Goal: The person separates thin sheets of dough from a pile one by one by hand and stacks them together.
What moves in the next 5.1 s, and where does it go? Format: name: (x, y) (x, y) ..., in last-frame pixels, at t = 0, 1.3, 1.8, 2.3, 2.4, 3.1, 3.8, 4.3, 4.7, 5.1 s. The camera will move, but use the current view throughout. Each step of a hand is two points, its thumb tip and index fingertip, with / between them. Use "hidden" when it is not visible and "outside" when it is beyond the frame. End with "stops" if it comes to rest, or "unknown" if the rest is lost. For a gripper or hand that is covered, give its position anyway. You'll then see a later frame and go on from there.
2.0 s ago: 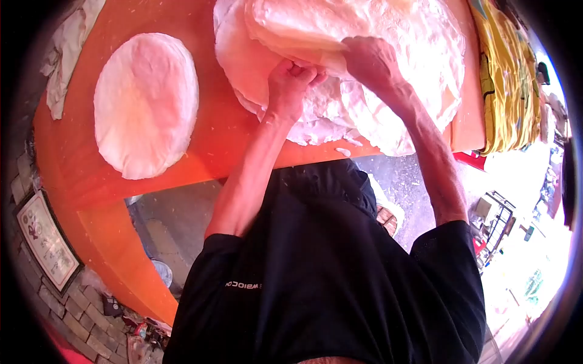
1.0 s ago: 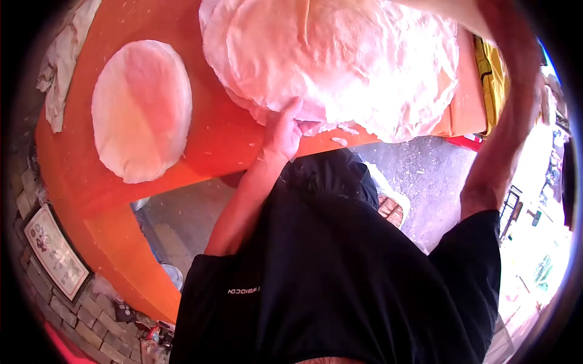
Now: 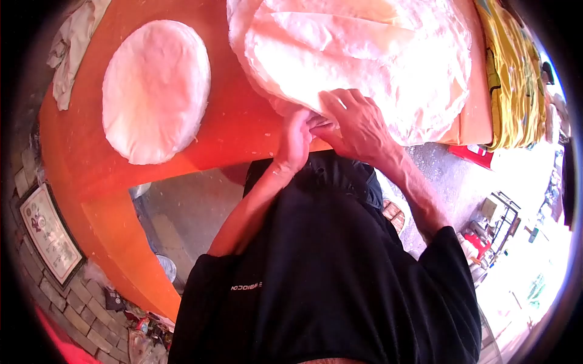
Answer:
thin round dough sheets: (332, 50) (297, 52) (334, 59) (330, 67) (327, 60) (144, 98) (152, 89) (157, 86) stops
left hand: (304, 111)/(321, 108) (271, 73)/(295, 64) (265, 75)/(260, 65) (267, 76)/(255, 65) (262, 71)/(254, 62) (113, 140)/(114, 135) (121, 141)/(124, 139) (160, 105)/(158, 101) (368, 96)/(355, 88) (379, 87)/(378, 91)
right hand: (327, 120)/(330, 102) (420, 30)/(408, 27) (405, 60)/(398, 60) (409, 60)/(404, 56) (411, 51)/(406, 44) (181, 52)/(186, 55) (197, 56)/(204, 31) (410, 120)/(416, 93) (414, 120)/(419, 98) (421, 110)/(423, 98)

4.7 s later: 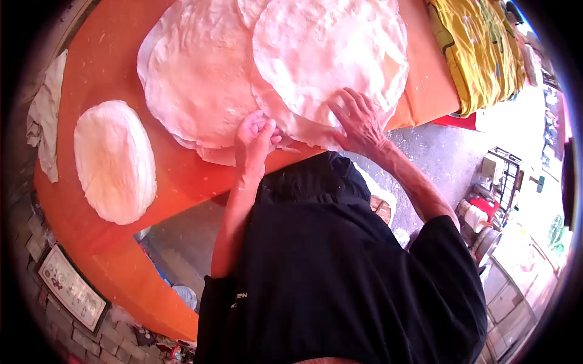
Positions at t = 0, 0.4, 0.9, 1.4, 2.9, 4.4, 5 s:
thin round dough sheets: (328, 55) (330, 47) (336, 49) outside (308, 10) (249, 39) (230, 57)
left hand: (270, 121)/(263, 113) (281, 106)/(283, 109) (270, 101)/(276, 96) (261, 46)/(265, 48) (265, 43)/(264, 42) (201, 120)/(211, 122) (196, 117)/(214, 108)
right hand: (336, 124)/(332, 100) (343, 108)/(341, 96) (349, 103)/(347, 101) (374, 5)/(374, 7) (325, 38)/(317, 37) (256, 77)/(259, 81) (243, 111)/(244, 109)

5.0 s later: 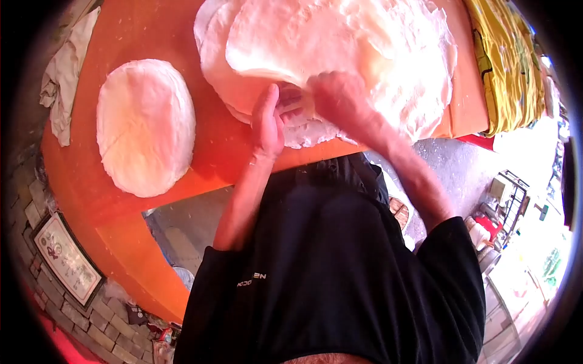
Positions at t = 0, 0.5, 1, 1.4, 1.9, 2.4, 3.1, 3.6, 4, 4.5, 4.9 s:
thin round dough sheets: (310, 38) (353, 29) (378, 33) (364, 53) (349, 76) (341, 78) (316, 36) (275, 51) (269, 51) (280, 33) (296, 33)
left hand: (270, 88)/(288, 84) (331, 117)/(333, 117) (358, 110)/(356, 112) (323, 96)/(326, 97) (281, 110)/(296, 101) (297, 115)/(315, 109) (238, 111)/(241, 110) (244, 111)/(257, 113) (235, 96)/(258, 96) (270, 107)/(276, 102) (290, 92)/(291, 92)
right hand: (319, 93)/(319, 92) (377, 57)/(377, 58) (413, 46)/(416, 50) (469, 45)/(470, 48) (351, 138)/(352, 134) (336, 138)/(338, 120) (344, 80)/(342, 80) (286, 99)/(288, 100) (282, 105)/(284, 95) (324, 58)/(324, 60) (371, 5)/(366, 3)

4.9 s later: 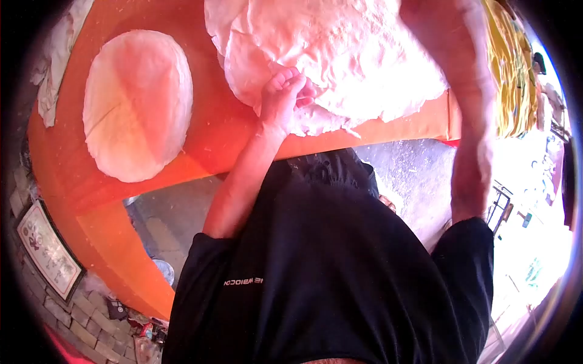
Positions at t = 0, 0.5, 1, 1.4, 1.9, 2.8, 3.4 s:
thin round dough sheets: (320, 17) (333, 22) (323, 14) (337, 18) (334, 43) outside (317, 59)
left hand: (302, 76)/(302, 76) (322, 73)/(329, 76) (320, 76)/(325, 70) (317, 78)/(316, 72) (323, 81)/(319, 80) (189, 80)/(205, 52) (257, 86)/(251, 80)
right hand: (409, 4)/(403, 0) (340, 63)/(330, 44) (375, 49)/(371, 43) (369, 51)/(363, 47) (329, 129)/(328, 95) (494, 18)/(477, 2) (393, 34)/(388, 33)

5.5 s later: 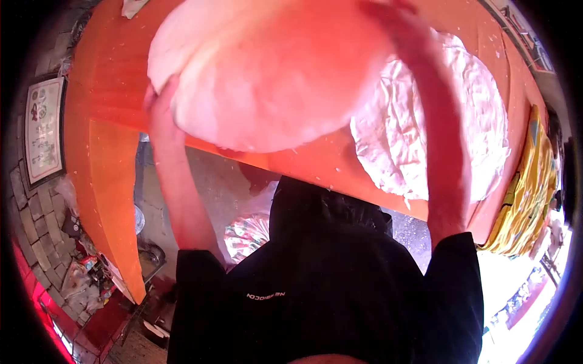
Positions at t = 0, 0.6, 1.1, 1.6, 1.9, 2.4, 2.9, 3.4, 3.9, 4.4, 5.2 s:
thin round dough sheets: (273, 68) (245, 76) (251, 65) (258, 61) (258, 66) stops
thin round dough sheets: hidden (448, 114) (448, 114) (448, 114) (452, 117) (478, 112) (462, 137) (463, 143) (454, 136) (506, 165) (449, 131)
left hand: (179, 76)/(176, 63) (174, 90)/(170, 87) (195, 72)/(179, 55) (203, 73)/(194, 57) (198, 72)/(190, 57) (404, 155)/(401, 146) (427, 137)/(432, 137) (444, 153)/(441, 146) (425, 155)/(426, 146) (393, 149)/(394, 147) (402, 140)/(407, 141)
right hand: (377, 16)/(369, 8) (305, 35)/(322, 24) (298, 39)/(324, 29) (398, 110)/(416, 87) (442, 168)/(452, 148) (508, 152)/(509, 144) (439, 183)/(441, 174) (442, 181)/(444, 167) (440, 161)/(438, 161) (532, 170)/(536, 166) (436, 170)/(436, 168)

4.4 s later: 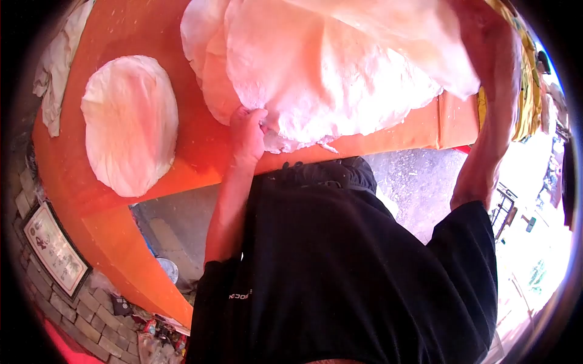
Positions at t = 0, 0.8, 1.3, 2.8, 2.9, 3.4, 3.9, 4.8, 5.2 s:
thin round dough sheets: (410, 32) (307, 48) (309, 38) (298, 45) (297, 43) (299, 38) (388, 3) outside outside
left hand: (262, 111)/(265, 107) (253, 100)/(270, 93) (266, 103)/(265, 97) (288, 78)/(293, 76) (288, 77)/(294, 72) (294, 72)/(291, 62) (266, 105)/(265, 98) (276, 52)/(271, 48) (271, 27)/(267, 28)
right hand: (450, 9)/(452, 1) (322, 99)/(324, 96) (331, 74)/(326, 69) (317, 88)/(314, 66) (318, 90)/(315, 66) (313, 81)/(312, 67) (388, 2)/outside (378, 3)/(379, 8) (356, 37)/(353, 35)

